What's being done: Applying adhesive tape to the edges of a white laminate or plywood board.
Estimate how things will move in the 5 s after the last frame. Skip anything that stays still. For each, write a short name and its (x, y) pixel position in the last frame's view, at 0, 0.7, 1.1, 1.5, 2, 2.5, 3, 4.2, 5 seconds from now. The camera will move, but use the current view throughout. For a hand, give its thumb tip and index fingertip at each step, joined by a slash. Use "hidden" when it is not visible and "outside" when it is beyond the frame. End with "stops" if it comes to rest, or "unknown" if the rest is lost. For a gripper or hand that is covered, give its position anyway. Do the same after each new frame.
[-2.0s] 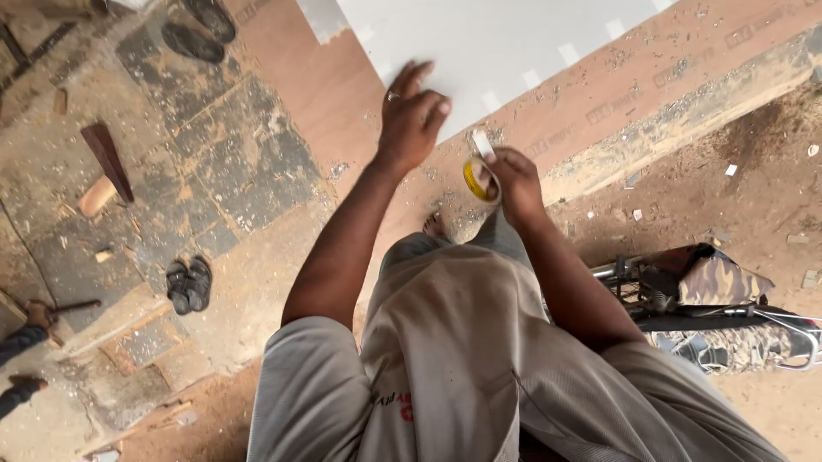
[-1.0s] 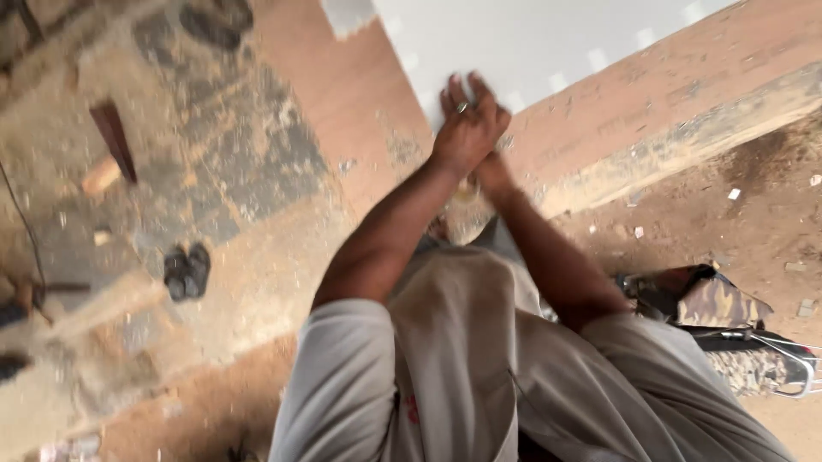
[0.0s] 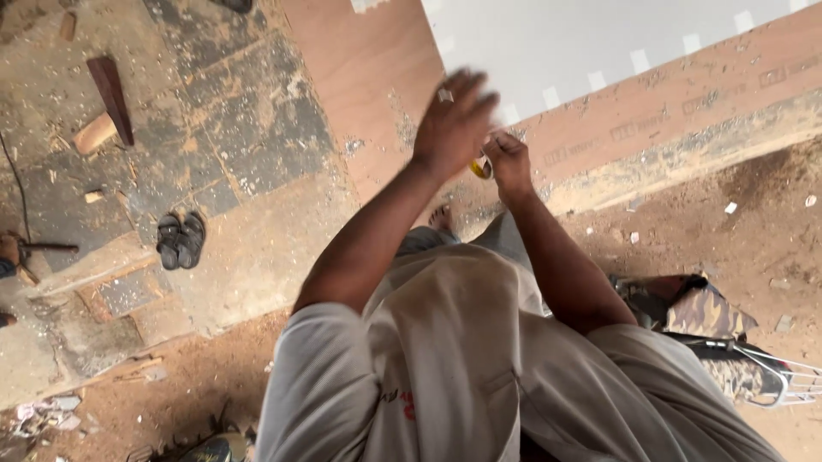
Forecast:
masking tape roll with yellow core: (482, 166) (434, 217) (483, 212) (565, 200) (611, 69) outside outside (569, 182) (554, 213)
white laminated board: (572, 38) (572, 38) (572, 38) (572, 38) (487, 56) (368, 129) (377, 139) (483, 52) (508, 98)
left hand: (496, 125)/(491, 95) (457, 122)/(461, 109) (397, 177)/(396, 159) (392, 230)/(349, 201) (393, 222)/(344, 207) (406, 217)/(422, 222) (384, 233)/(418, 215) outside outside
right hand: (484, 142)/(479, 149) (450, 145)/(444, 140) (488, 225)/(478, 203) (565, 211)/(563, 207) (575, 118)/(594, 103) outside outside (565, 163)/(555, 165) (544, 192)/(536, 197)

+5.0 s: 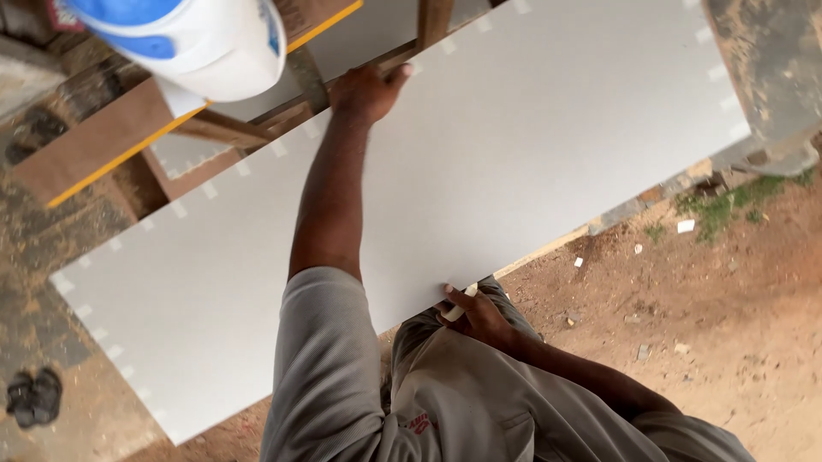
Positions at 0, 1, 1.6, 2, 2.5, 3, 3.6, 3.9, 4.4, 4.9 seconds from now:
masking tape roll with yellow core: (460, 303) (643, 222) (668, 179) (644, 176) (634, 182) (626, 194) (601, 173) (602, 181) (614, 194) (583, 175)
white laminated board: (417, 199) (495, 176) (482, 143) stops
left hand: (409, 65)/(377, 89) (648, 223)/(639, 218) (657, 148)/(652, 142) (659, 145)/(652, 130) (634, 146)/(638, 127) (642, 147)/(655, 115) (624, 121)/(610, 114) (610, 139)/(612, 116) (608, 140)/(611, 122) (607, 129)/(601, 108)
right hand: (450, 286)/(445, 287) (627, 244)/(623, 240) (668, 170)/(665, 180) (648, 168)/(645, 170) (635, 160)/(630, 156) (636, 176)/(627, 176) (606, 156)/(600, 157) (605, 157)/(599, 159) (621, 173)/(614, 175) (588, 156)/(579, 159)

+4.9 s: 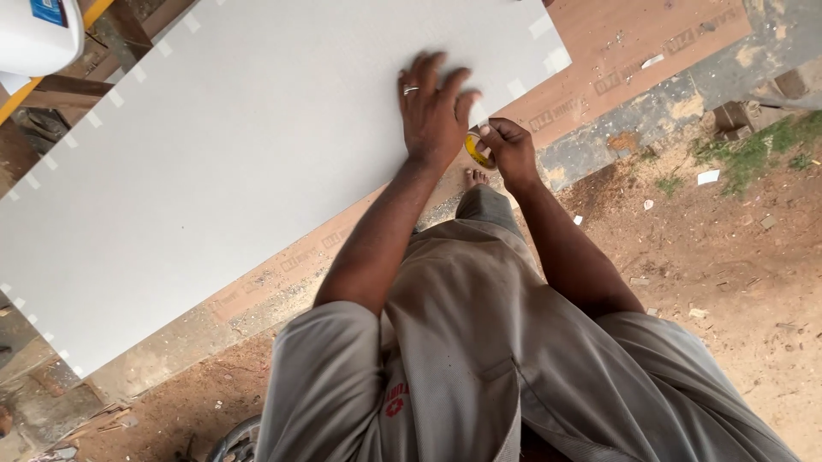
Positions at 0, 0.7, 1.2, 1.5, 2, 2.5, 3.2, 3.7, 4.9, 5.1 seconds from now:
masking tape roll with yellow core: (480, 149) (485, 182) (500, 150) (513, 168) (490, 179) (486, 151) (486, 169) (470, 155) (474, 150) (473, 161)
left hand: (479, 97)/(464, 74) (489, 111)/(483, 84) (507, 100)/(492, 76) (511, 106)/(501, 98) (463, 117)/(453, 114) (500, 133)/(482, 78) (452, 95)/(442, 94) (475, 131)/(459, 81) (476, 123)/(463, 71) (461, 113)/(451, 84)
right hand: (482, 127)/(476, 131) (487, 158)/(483, 165) (499, 128)/(494, 138) (511, 137)/(507, 146) (495, 157)/(487, 161) (486, 124)/(484, 133) (493, 146)/(489, 147) (470, 128)/(462, 133) (473, 127)/(468, 130) (470, 134)/(466, 139)

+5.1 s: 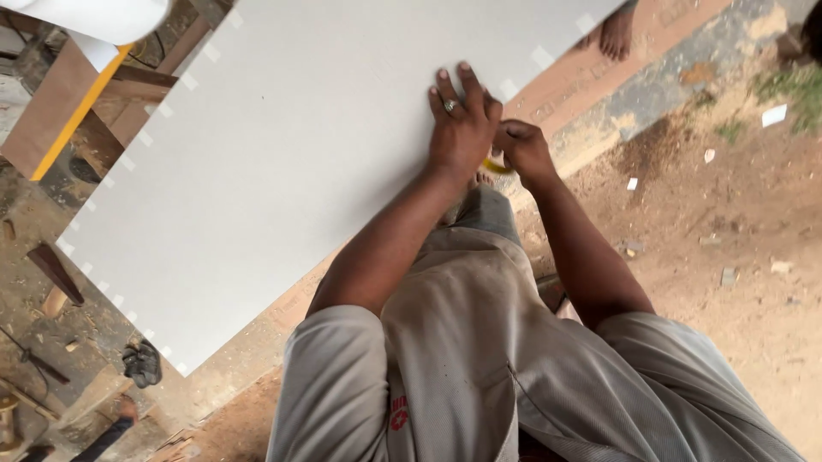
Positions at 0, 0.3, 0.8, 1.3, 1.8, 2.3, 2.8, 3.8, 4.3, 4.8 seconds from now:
masking tape roll with yellow core: (497, 159) (473, 199) (485, 160) (505, 153) (490, 171) (484, 162) (486, 188) (480, 174) (477, 205) (457, 176)
left hand: (483, 112)/(473, 83) (475, 114)/(477, 90) (488, 107)/(462, 96) (499, 93)/(484, 81) (453, 121)/(444, 109) (491, 142)/(478, 91) (490, 82)/(488, 74) (470, 127)/(453, 119) (460, 159)/(452, 126) (450, 139)/(439, 120)
right hand: (493, 132)/(490, 138) (469, 158)/(465, 156) (491, 141)/(485, 141) (502, 123)/(499, 128) (497, 146)/(490, 145) (483, 137)/(475, 144) (487, 157)/(484, 158) (472, 147)/(470, 158) (478, 183)/(476, 189) (456, 154)/(452, 162)

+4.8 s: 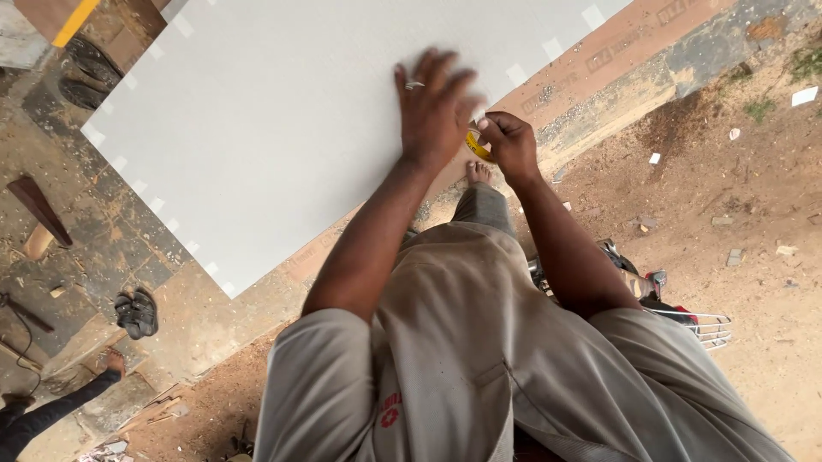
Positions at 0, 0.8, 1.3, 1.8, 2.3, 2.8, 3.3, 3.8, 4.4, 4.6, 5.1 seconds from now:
masking tape roll with yellow core: (480, 144) (490, 168) (474, 152) (474, 183) (520, 154) (525, 154) (515, 181) (521, 158) (511, 181) (521, 176) (505, 160)
left hand: (481, 101)/(472, 78) (459, 109)/(451, 94) (478, 125)/(466, 79) (494, 88)/(486, 79) (524, 97)/(500, 89) (516, 97)/(513, 77) (493, 128)/(490, 109) (539, 129)/(531, 84) (535, 105)/(541, 73) (506, 124)/(493, 105) (515, 140)/(509, 96)
right hand: (482, 120)/(476, 128) (496, 146)/(491, 149) (471, 125)/(466, 134) (478, 154)/(475, 161) (523, 131)/(518, 138) (521, 128)/(517, 131) (522, 161)/(519, 165) (523, 133)/(520, 146) (517, 158)/(514, 160) (531, 154)/(525, 156) (508, 135)/(502, 138)

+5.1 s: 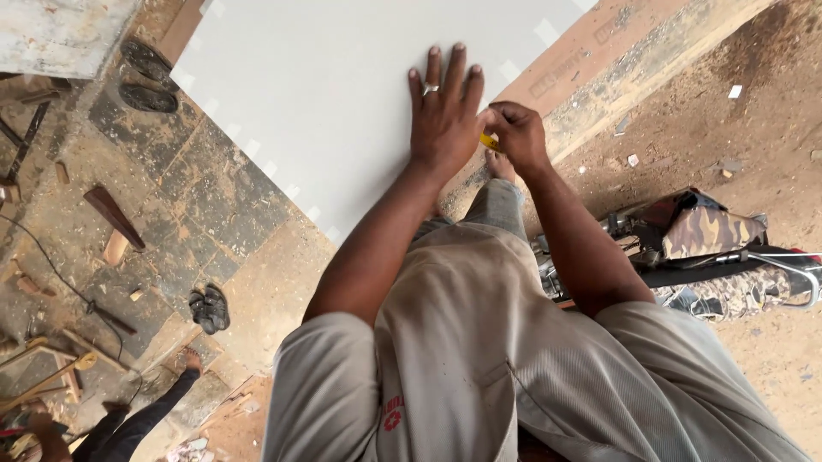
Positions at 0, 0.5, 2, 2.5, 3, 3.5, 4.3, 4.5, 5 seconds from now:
masking tape roll with yellow core: (492, 137) (479, 166) (513, 159) (502, 158) (483, 188) (472, 161) (480, 175) (485, 169) (482, 156)
left hand: (491, 117)/(473, 73) (484, 71)/(469, 59) (477, 106)/(469, 91) (508, 140)/(490, 89) (481, 109)/(472, 92) (462, 110)/(439, 96) (473, 95)/(464, 72) (445, 110)/(438, 91) (483, 126)/(460, 83)
right hand: (488, 110)/(483, 115) (478, 136)/(470, 135) (519, 136)/(514, 141) (495, 127)/(487, 133) (476, 159)/(472, 163) (471, 139)/(468, 144) (477, 144)/(471, 146) (491, 144)/(485, 147) (479, 133)/(473, 135)

